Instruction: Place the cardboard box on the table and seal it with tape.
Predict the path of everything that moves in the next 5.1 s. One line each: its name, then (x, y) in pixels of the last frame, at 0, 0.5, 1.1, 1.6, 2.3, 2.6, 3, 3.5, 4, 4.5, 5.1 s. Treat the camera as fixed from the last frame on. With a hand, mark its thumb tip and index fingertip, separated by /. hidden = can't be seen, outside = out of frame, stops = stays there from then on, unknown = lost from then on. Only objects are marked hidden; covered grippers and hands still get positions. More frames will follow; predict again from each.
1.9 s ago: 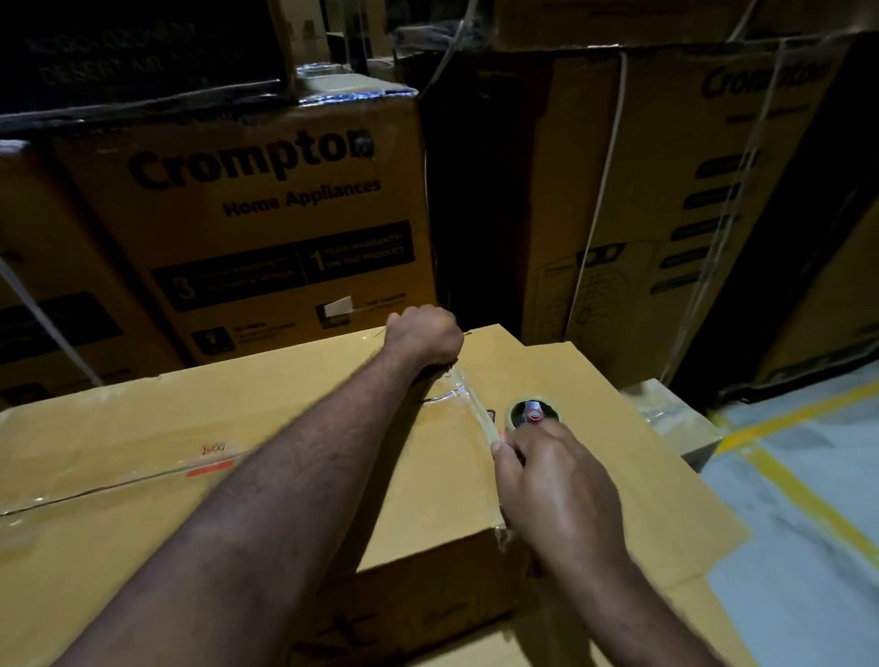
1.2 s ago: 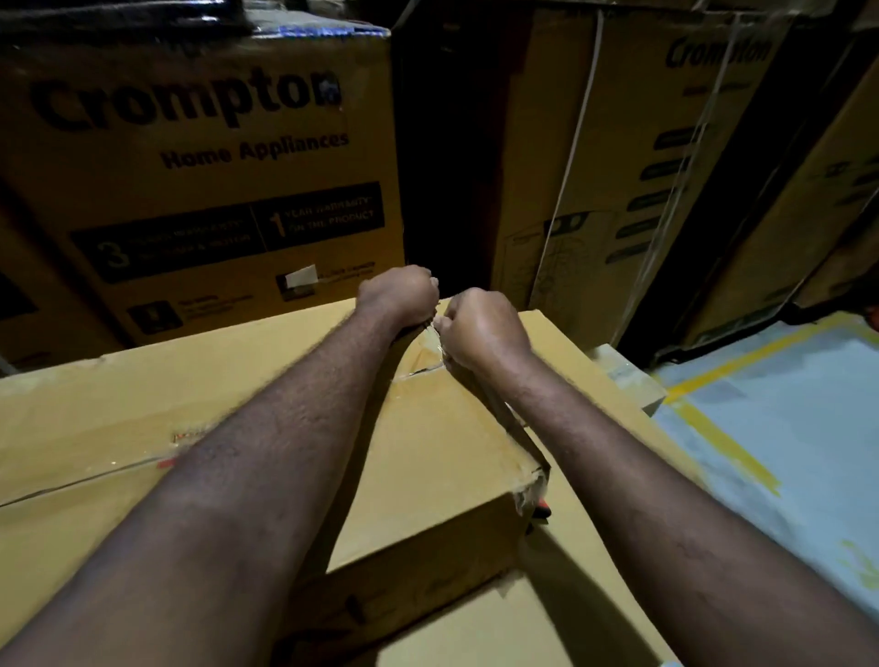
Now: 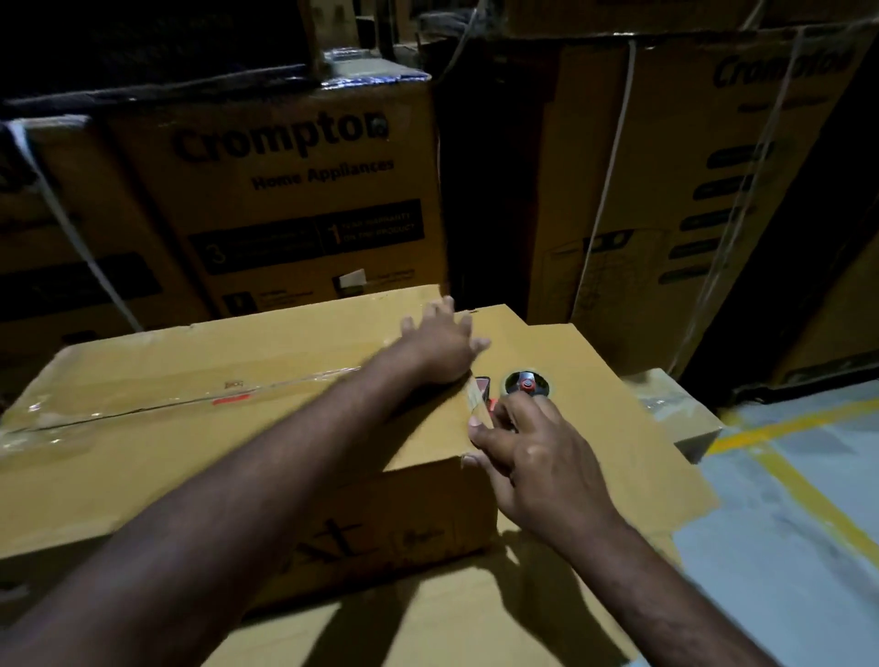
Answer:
left hand: (482, 338)/(467, 311) (259, 407)/(255, 385) outside outside outside outside outside outside (26, 415)/(20, 420) (15, 420)/outside (85, 342)/(74, 356)
right hand: (465, 461)/(469, 433) (483, 444)/(484, 440) (153, 438)/(168, 431) (3, 401)/(26, 399) outside/(2, 434) outside (4, 490)/(19, 452) (71, 469)/(68, 438) (61, 465)/(73, 438) (70, 462)/(75, 439) (78, 467)/(79, 443)

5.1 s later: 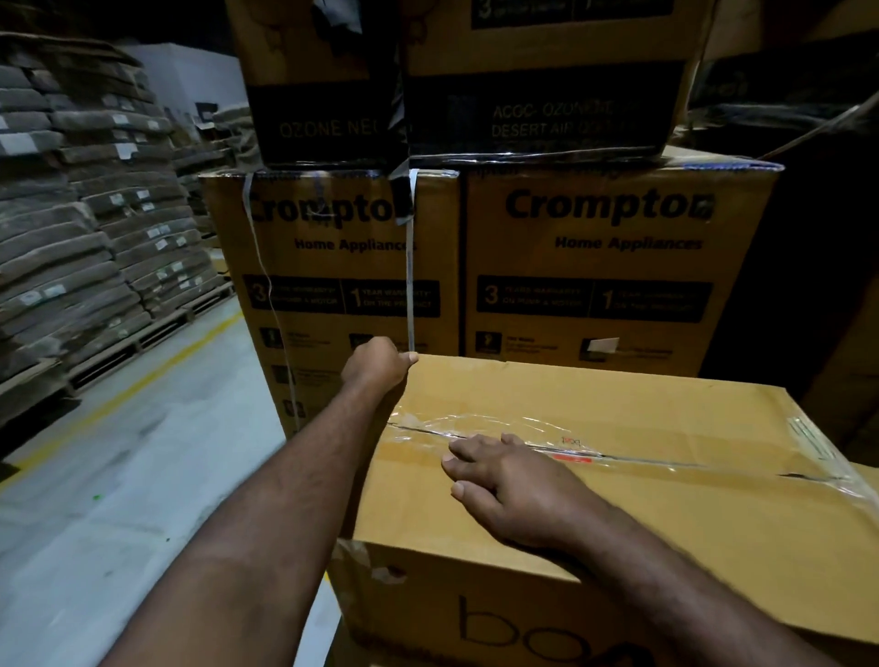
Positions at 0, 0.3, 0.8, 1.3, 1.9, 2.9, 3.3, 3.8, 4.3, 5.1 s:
boAt cardboard box with red mark: (591, 509) (591, 509) (591, 509) (591, 509) (562, 493) (542, 493) (559, 498) (639, 550) outside hidden
left hand: (415, 353)/(397, 362) (414, 366)/(409, 361) (421, 383)/(412, 373) (429, 360)/(417, 350) (419, 353)/(410, 350) (718, 537)/(641, 458) outside/(794, 553) (878, 644)/(731, 584) outside/(837, 436) unknown
right hand: (458, 479)/(441, 451) (454, 476)/(440, 445) (453, 474)/(438, 445) (514, 462)/(504, 434) (787, 444)/(802, 438) (801, 485)/(808, 508) (796, 450)/(814, 398) (774, 443)/(762, 403) outside unknown

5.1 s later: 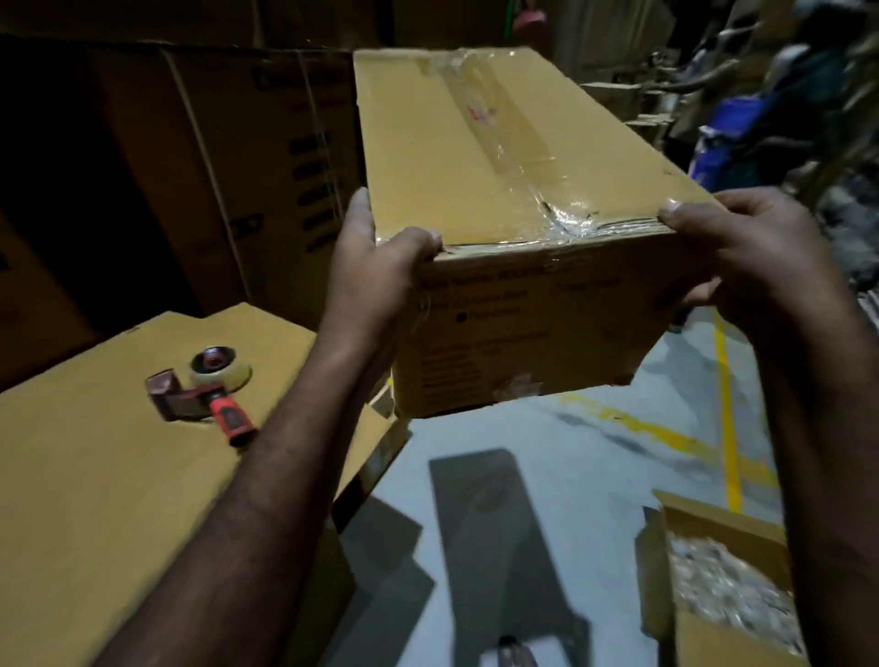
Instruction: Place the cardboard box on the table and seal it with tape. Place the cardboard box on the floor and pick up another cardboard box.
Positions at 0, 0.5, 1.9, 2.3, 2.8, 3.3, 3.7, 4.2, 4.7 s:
boAt cardboard box with red mark: (515, 227) (609, 352) (464, 461) (454, 463) (436, 466) stops
left hand: (439, 224)/(392, 186) (536, 308)/(528, 318) (504, 518)/(483, 514) (494, 490)/(489, 495) (502, 483)/(485, 493) (456, 666)/outside outside outside outside
right hand: (658, 202)/(675, 208) (637, 270)/(655, 291) (524, 467)/(530, 465) (510, 473)/(514, 462) (498, 461)/(502, 472) (446, 625)/(442, 626) outside outside outside

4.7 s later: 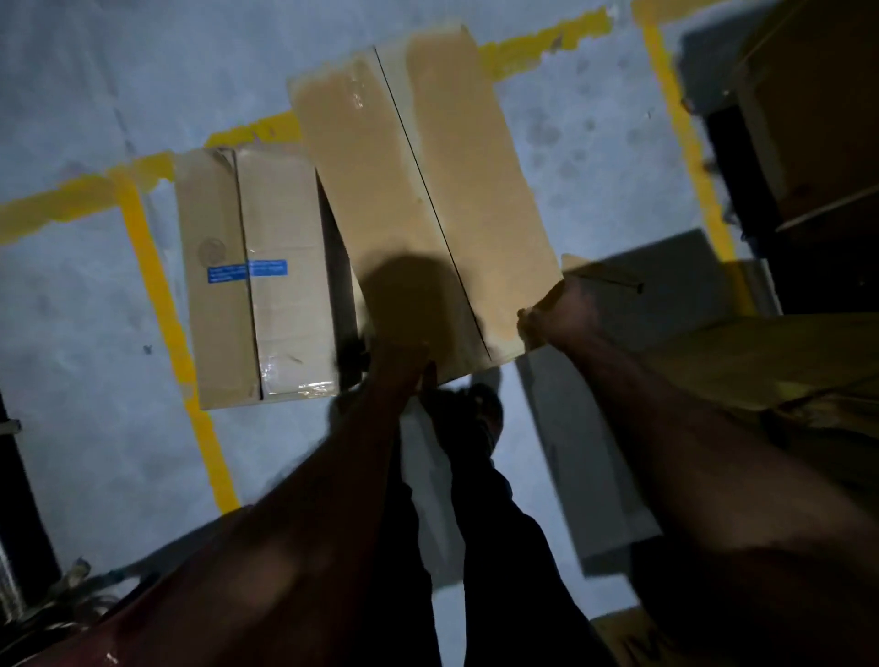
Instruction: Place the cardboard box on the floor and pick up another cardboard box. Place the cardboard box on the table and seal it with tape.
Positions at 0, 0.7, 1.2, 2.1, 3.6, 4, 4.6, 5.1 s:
cardboard box with worn pale seam: (426, 213) (426, 170) hidden hidden hidden hidden hidden hidden
left hand: (436, 347)/(427, 342) (283, 149)/(269, 123) unknown
right hand: (515, 312)/(554, 298) (572, 102)/(598, 128) unknown

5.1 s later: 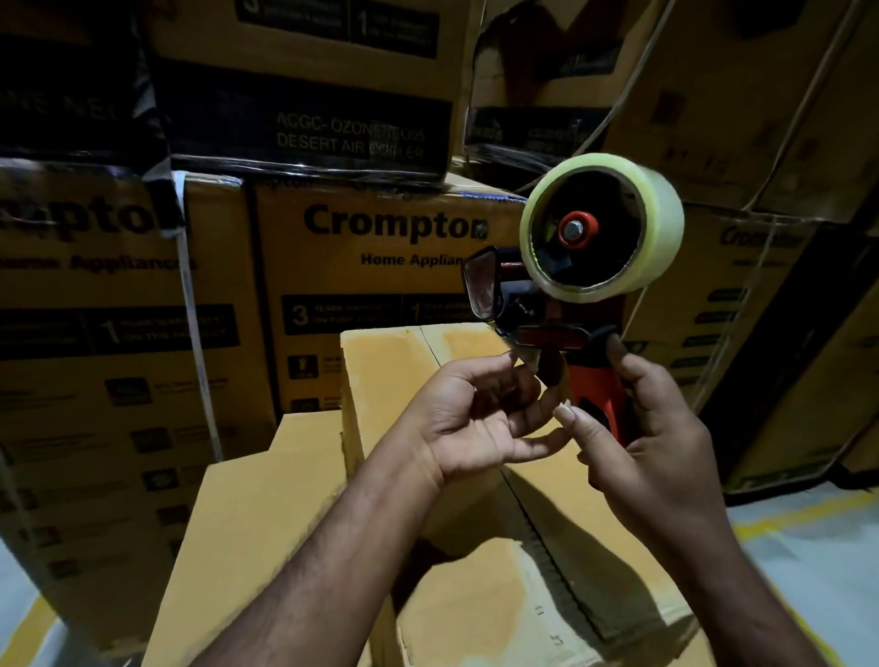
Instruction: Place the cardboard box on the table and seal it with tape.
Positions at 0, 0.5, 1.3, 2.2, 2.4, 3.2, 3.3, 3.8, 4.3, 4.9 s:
red-handled tape dispenser: (577, 296) (568, 293) (503, 325) (459, 313) (453, 311) (446, 317) (442, 318) (439, 322) (453, 342) (466, 371)
left hand: (530, 367)/(546, 374) (504, 379)/(525, 377) (441, 359)/(447, 361) (414, 311)/(419, 307) (410, 301)/(416, 305) (406, 322)/(410, 331) (410, 324)/(412, 331) (410, 336)/(409, 344) (424, 324)/(413, 338) (444, 368)/(444, 349)
right hand: (563, 408)/(602, 354) (574, 411)/(596, 348) (527, 408)/(533, 350) (458, 370)/(474, 335) (453, 368)/(467, 333) (443, 367)/(459, 334) (440, 371)/(454, 336) (444, 371)/(454, 337) (463, 390)/(467, 352) (478, 427)/(485, 379)

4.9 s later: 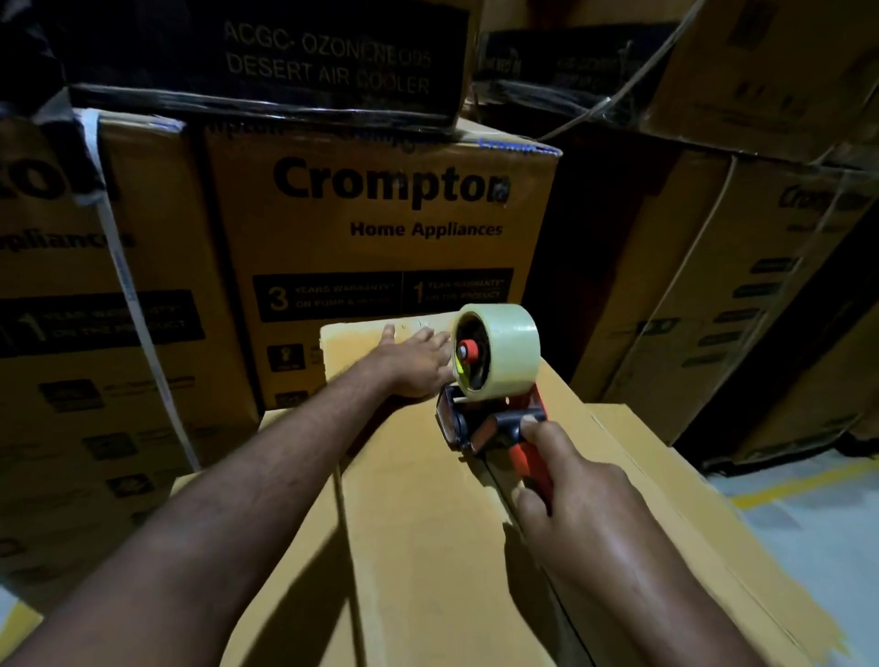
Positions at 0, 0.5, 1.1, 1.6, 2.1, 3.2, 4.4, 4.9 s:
cardboard box with worn pale seam: (494, 495) (494, 495) (494, 495) (492, 535) (514, 559) outside stops
red-handled tape dispenser: (494, 396) (560, 486) (579, 494) (610, 523) (713, 647) outside hidden hidden
left hand: (455, 366)/(454, 339) (470, 370)/(457, 338) outside outside outside outside outside outside
right hand: (513, 476)/(520, 408) (589, 601)/(598, 508) (604, 613)/(614, 519) (636, 642)/(627, 575) outside outside unknown

